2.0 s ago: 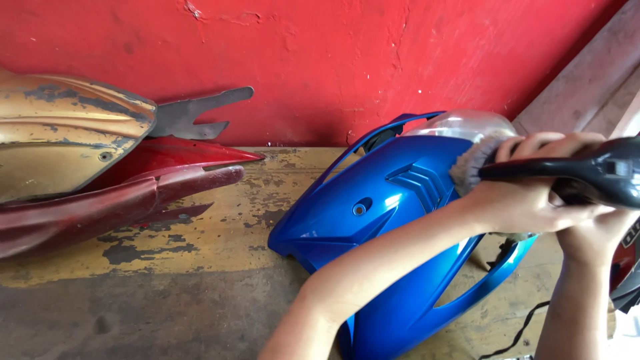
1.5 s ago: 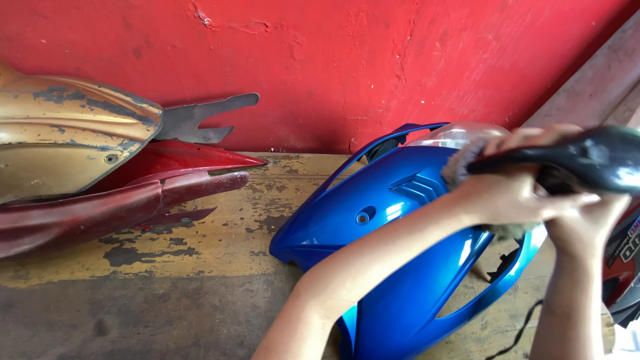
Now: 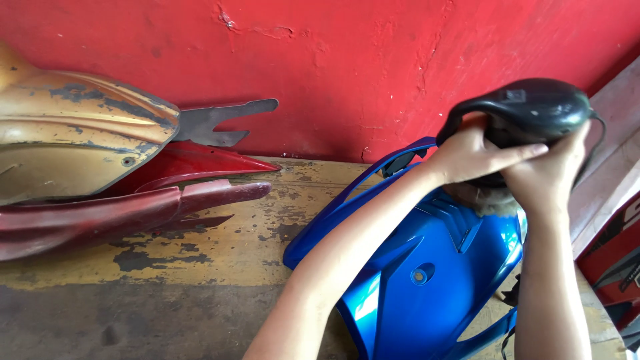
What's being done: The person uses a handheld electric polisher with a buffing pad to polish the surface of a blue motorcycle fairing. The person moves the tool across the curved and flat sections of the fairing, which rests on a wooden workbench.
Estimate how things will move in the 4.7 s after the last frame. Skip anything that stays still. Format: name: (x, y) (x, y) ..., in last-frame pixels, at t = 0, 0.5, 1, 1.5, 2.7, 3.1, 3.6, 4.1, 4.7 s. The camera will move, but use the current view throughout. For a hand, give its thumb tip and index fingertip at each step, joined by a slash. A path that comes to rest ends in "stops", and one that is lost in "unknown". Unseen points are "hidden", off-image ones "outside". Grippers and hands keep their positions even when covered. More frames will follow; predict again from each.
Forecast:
black electric polisher with buffing pad: (518, 130) (493, 122) (465, 120) (423, 123) (356, 134) (347, 151) (343, 159) (369, 165) (440, 151)
left hand: (538, 157)/(537, 136) (509, 150)/(509, 127) (481, 146)/(480, 120) (443, 141)/(442, 115) (378, 146)/(379, 127) (369, 163)/(363, 141) (364, 170)/(359, 149) (390, 181)/(383, 154) (459, 181)/(454, 159)
right hand: (501, 133)/(551, 112) (477, 126)/(521, 103) (451, 127)/(495, 106) (411, 132)/(451, 105) (353, 146)/(377, 109) (345, 165)/(370, 128) (342, 173)/(363, 134) (366, 180)/(392, 137) (419, 160)/(468, 131)

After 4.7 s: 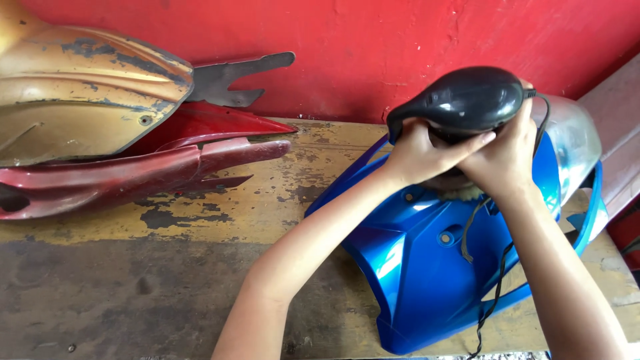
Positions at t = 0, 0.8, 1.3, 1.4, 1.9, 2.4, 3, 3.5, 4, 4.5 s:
black electric polisher with buffing pad: (465, 115) (566, 150) outside outside outside outside outside (618, 108) (567, 85) (517, 83)
left hand: (486, 146)/(480, 124) (588, 181)/(573, 116) outside outside outside outside outside (632, 153)/(617, 136) (588, 121)/(591, 89) (538, 116)/(540, 89)
right hand: (442, 126)/(497, 92) (528, 160)/(575, 131) (584, 147)/(634, 121) (597, 147)/outside outside outside (614, 132)/outside (587, 125)/outside (548, 92)/(610, 70) (496, 97)/(555, 65)

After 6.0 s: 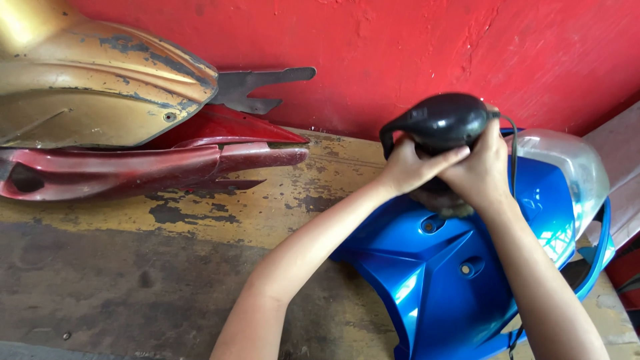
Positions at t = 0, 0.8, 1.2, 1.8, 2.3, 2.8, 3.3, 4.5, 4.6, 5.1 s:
black electric polisher with buffing pad: (443, 136) (459, 188) (488, 216) (534, 244) (560, 282) (570, 303) (541, 298) (426, 252) (419, 250) (405, 247)
left hand: (461, 158)/(461, 132) (478, 210)/(463, 161) (509, 243)/(484, 173) (544, 279)/(537, 214) (572, 323)/(573, 254) (580, 339)/(591, 279) (541, 341)/(546, 272) (441, 291)/(423, 231) (439, 288)/(418, 229) (424, 284)/(403, 227)
right hand: (429, 152)/(470, 118) (442, 199)/(486, 160) (469, 229)/(518, 185) (499, 251)/(537, 217) (515, 272)/(569, 252) (517, 302)/(582, 271) (504, 315)/(573, 269) (402, 271)/(447, 229) (398, 265)/(447, 226) (388, 263)/(428, 225)

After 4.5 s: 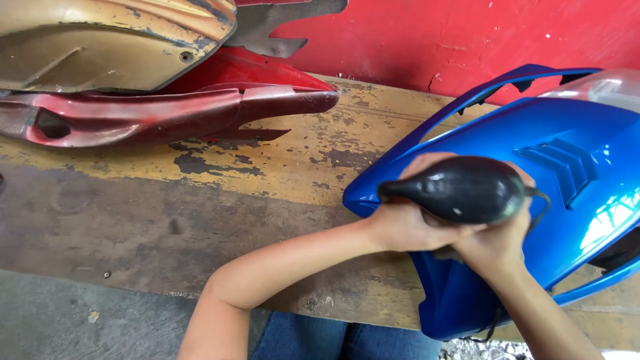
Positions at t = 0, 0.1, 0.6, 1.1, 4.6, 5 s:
black electric polisher with buffing pad: (462, 194) (454, 193) (438, 190) (460, 222) (569, 316) (562, 232)
left hand: (478, 233)/(461, 169) (476, 229)/(455, 167) (459, 226)/(437, 167) (468, 255)/(461, 194) (469, 346)/(468, 333) (539, 321)/(509, 195)
right hand: (433, 217)/(488, 171) (428, 212)/(488, 167) (418, 209)/(466, 166) (426, 241)/(489, 195) (556, 327)/outside (503, 236)/(629, 213)

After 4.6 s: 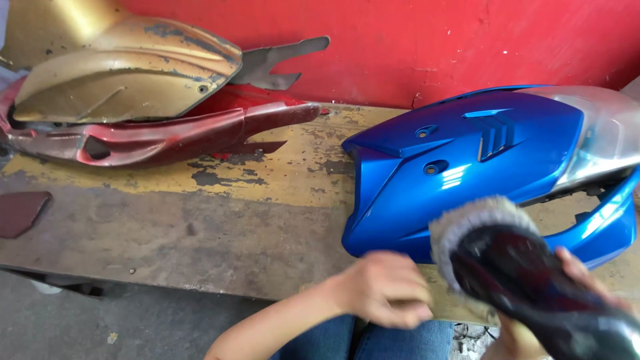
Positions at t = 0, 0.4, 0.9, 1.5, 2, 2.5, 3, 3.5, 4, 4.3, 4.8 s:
black electric polisher with buffing pad: (525, 280) (474, 187) (440, 143) (395, 146) (386, 157) (378, 182) (369, 212) (338, 235) (354, 258) (352, 236) (372, 220)
left hand: (421, 294)/(419, 282) (464, 259)/(431, 163) (458, 177)/(449, 144) (415, 171)/(413, 145) (405, 179)/(393, 146) (395, 207)/(366, 155) (382, 232)/(355, 183) (367, 257)/(339, 209) (377, 268)/(351, 228) (381, 253)/(356, 211) (398, 241)/(375, 197)
right hand: (512, 289)/(610, 289) (439, 200)/(521, 168) (424, 153)/(473, 118) (386, 159)/(417, 114) (376, 174)/(405, 126) (370, 198)/(395, 154) (366, 230)/(377, 187) (340, 252)/(346, 204) (355, 271)/(358, 226) (357, 255)/(366, 212) (374, 242)/(385, 199)

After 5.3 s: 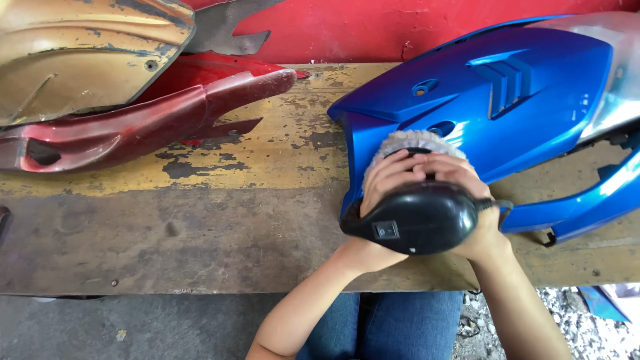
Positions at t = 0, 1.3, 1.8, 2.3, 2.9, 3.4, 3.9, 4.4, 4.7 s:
black electric polisher with buffing pad: (418, 208) (511, 260) (528, 233) (555, 210) (539, 175) (498, 121) (454, 94) (483, 83) (542, 38)
left hand: (441, 233)/(419, 180) (514, 288)/(532, 233) (533, 267)/(546, 199) (552, 243)/(576, 172) (534, 213)/(547, 137) (499, 155)/(492, 82) (468, 125)/(461, 70) (497, 117)/(487, 56) (547, 90)/(539, 36)
right hand: (414, 211)/(438, 182) (553, 228)/(544, 221) (547, 204)/(551, 185) (532, 177)/(576, 143) (487, 170)/(569, 106) (468, 147)/(544, 95) (431, 115)/(493, 54) (454, 107)/(521, 46) (492, 76)/(563, 22)

